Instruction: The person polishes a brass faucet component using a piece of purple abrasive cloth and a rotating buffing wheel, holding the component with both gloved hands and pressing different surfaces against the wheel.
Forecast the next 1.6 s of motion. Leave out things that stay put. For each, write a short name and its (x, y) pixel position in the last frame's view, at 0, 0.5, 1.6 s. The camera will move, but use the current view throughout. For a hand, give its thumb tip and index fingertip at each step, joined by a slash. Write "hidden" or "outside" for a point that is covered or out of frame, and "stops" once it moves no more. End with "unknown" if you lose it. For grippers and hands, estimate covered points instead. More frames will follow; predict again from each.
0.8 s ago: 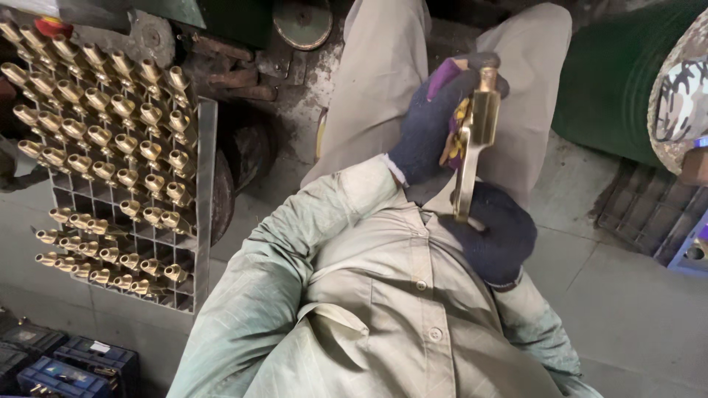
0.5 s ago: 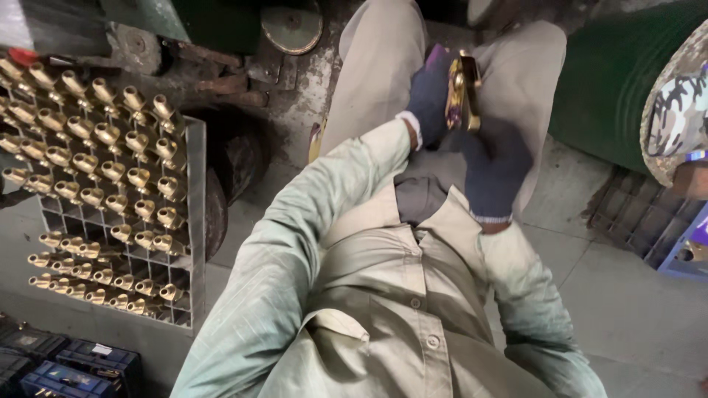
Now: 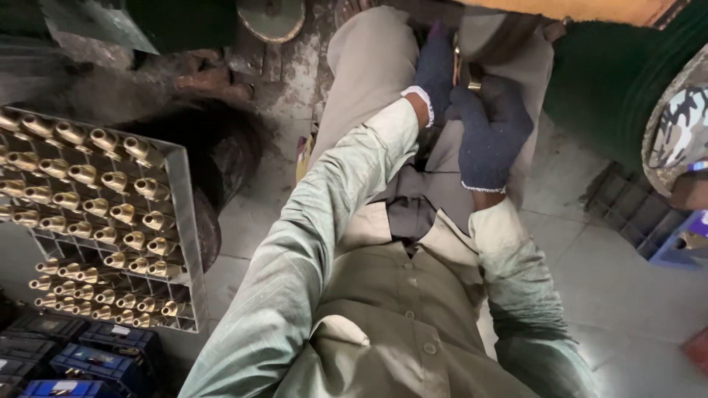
brass faucet component: (462, 72) (456, 145) (448, 237)
purple and yellow cloth: (434, 126) (419, 144) (376, 231)
left hand: (447, 10)/(478, 28) (420, 90)/(422, 89) (380, 193)/(392, 155)
right hand: (465, 94)/(473, 88) (469, 205)/(481, 197) (479, 280)/(503, 284)

